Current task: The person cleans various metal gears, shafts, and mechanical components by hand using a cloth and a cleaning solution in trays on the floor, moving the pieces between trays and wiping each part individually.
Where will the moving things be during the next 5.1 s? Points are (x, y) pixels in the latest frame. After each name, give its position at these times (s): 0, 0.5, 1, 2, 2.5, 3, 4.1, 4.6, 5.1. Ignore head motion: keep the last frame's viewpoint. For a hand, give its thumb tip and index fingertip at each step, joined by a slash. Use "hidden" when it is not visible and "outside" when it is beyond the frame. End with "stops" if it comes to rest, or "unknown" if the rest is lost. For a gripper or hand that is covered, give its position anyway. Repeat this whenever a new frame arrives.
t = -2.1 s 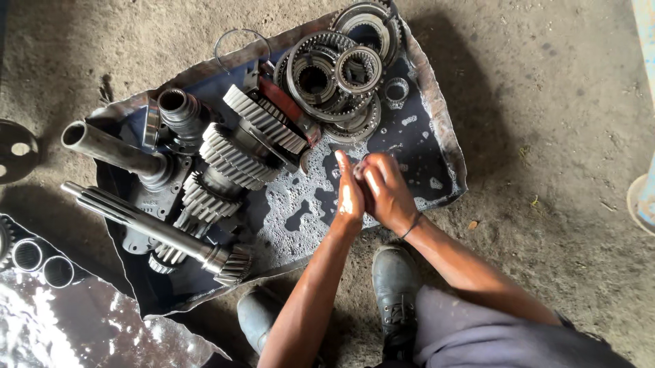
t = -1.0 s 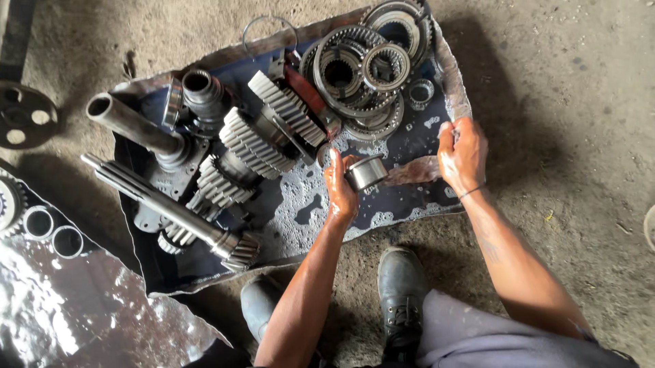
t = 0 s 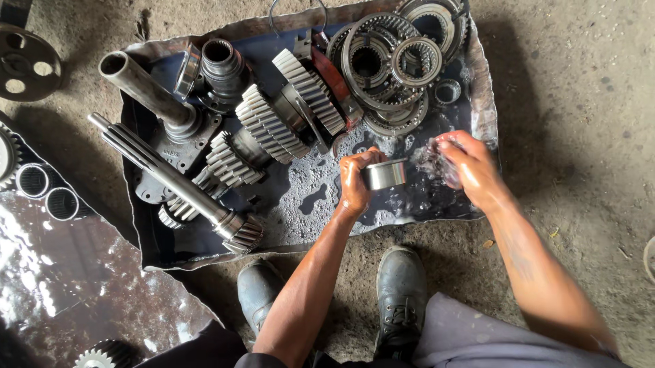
smooth steel bushing sleeve: (385, 175) (389, 163) (402, 173) (420, 160) (397, 144) (407, 149) (415, 152) (407, 151) (398, 151)
small wet pinkish cleaning rag: (438, 164) (410, 168) (421, 176) (461, 154) (453, 155) (445, 165) (412, 151) (419, 141) (456, 139)
left hand: (367, 158)/(374, 174) (377, 149)/(383, 171) (384, 154)/(384, 176) (396, 125)/(399, 161) (368, 127)/(398, 152) (377, 134)/(409, 141) (399, 147)/(408, 148) (422, 155)/(419, 167) (364, 141)/(390, 138)
right hand: (441, 148)/(437, 144) (398, 171)/(406, 160) (415, 152)/(410, 158) (434, 178)/(449, 150) (443, 170)/(449, 150) (444, 158)/(442, 151) (405, 126)/(403, 130) (419, 134)/(415, 138) (439, 159)/(441, 136)

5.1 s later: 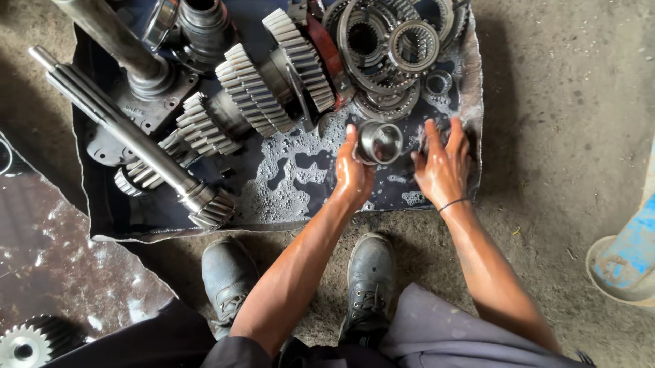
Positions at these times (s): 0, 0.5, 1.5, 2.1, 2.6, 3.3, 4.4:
smooth steel bushing sleeve: (380, 143) (372, 145) (381, 142) (407, 147) (396, 150) hidden (356, 146)
small wet pinkish cleaning rag: (435, 138) (426, 146) (382, 175) (407, 171) (410, 150) hidden (424, 136)
left hand: (347, 129)/(373, 130) (342, 130)/(367, 138) (373, 128)/(375, 131) (398, 122)/(390, 141) (395, 127)/(383, 150) (382, 151)/(382, 150) (351, 125)/(346, 156)
right hand: (417, 156)/(421, 133) (419, 162)/(419, 140) (386, 165)/(385, 169) (397, 158)/(399, 157) (408, 160)/(410, 150) (397, 162)/(403, 162) (414, 163)/(437, 126)

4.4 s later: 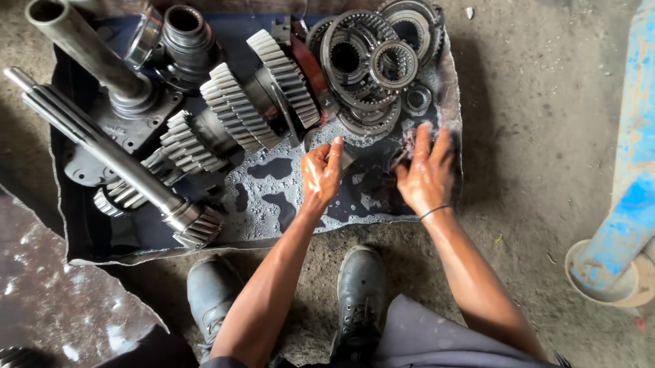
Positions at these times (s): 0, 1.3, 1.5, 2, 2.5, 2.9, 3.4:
smooth steel bushing sleeve: (345, 157) (351, 159) (360, 157) (369, 156) (363, 152) (365, 152) (378, 157)
small wet pinkish cleaning rag: (409, 146) (408, 164) (396, 146) (365, 136) (417, 149) (407, 169) (405, 173)
left hand: (340, 137)/(335, 167) (345, 149)/(346, 163) (358, 154)/(357, 159) (376, 157)/(373, 154) (352, 135)/(358, 142) (346, 133)/(363, 143) (376, 150)/(374, 163)
right hand: (401, 173)/(421, 137) (407, 149)/(402, 151) (384, 142)/(395, 137) (350, 132)/(364, 132) (407, 150)/(419, 144) (396, 172)/(411, 162) (393, 175)/(405, 169)

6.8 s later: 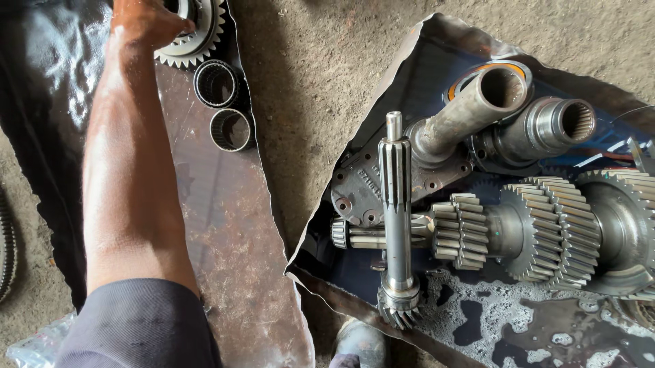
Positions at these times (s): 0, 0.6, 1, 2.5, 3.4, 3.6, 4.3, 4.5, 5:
needle roller bearing cage: hidden hidden hidden hidden outside (578, 366) outside outside outside
left hand: (196, 19)/(173, 3) (151, 14)/outside outside outside outside/(581, 360) outside/(579, 354) outside outside outside/(607, 366)

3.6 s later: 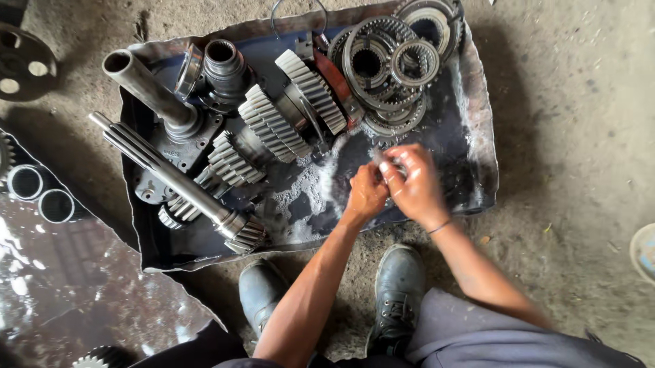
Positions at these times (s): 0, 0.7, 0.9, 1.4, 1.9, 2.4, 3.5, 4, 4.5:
small wet pinkish cleaning rag: (387, 162) (398, 153) (415, 172) (398, 151) (392, 151) (399, 151) (396, 155) (394, 158) (397, 161)
needle roller bearing cage: (381, 174) (390, 176) (409, 181) (394, 176) (392, 178) (400, 180) (397, 179) (392, 182) hidden
left hand: (390, 171)/(384, 168) (401, 181)/(402, 171) (408, 187)/(408, 180) (387, 174)/(393, 160) (380, 161)/(388, 161) (392, 160)/(400, 161) (387, 156)/(390, 161) (382, 151)/(381, 160) (380, 158)/(392, 160)
right hand: (394, 160)/(397, 159) (397, 146)/(393, 155) (408, 147)/(398, 152) (397, 140)/(403, 155) (393, 145)/(389, 154) (399, 143)/(394, 152) (398, 149)/(391, 152) (402, 149)/(393, 156) (400, 156)/(403, 151)

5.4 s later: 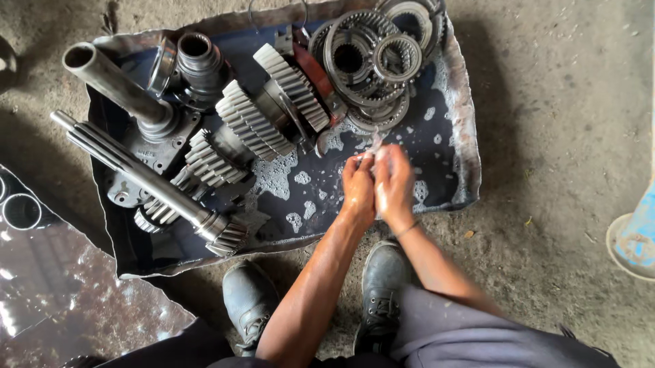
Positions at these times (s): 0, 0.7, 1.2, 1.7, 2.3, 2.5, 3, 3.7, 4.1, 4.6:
small wet pinkish cleaning rag: (377, 148) (408, 160) (380, 159) (387, 166) (408, 158) (390, 174) (382, 165) (389, 174) (380, 173) (385, 168)
left hand: (368, 157)/(372, 158) (365, 152)/(374, 155) (372, 157)/(377, 156) (378, 159)/(380, 159) (363, 153)/(377, 154) (372, 158)/(382, 158) (373, 163)/(379, 160) (370, 154)/(368, 163) (377, 159)/(389, 158) (376, 166)/(383, 163)
right hand: (381, 149)/(377, 152) (404, 143)/(399, 154) (386, 149)/(385, 148) (394, 157)/(388, 158) (393, 151)/(397, 156) (390, 154)/(393, 154) (386, 151)/(377, 155) (397, 156)/(394, 159) (388, 157)/(387, 154) (387, 146)/(377, 148)

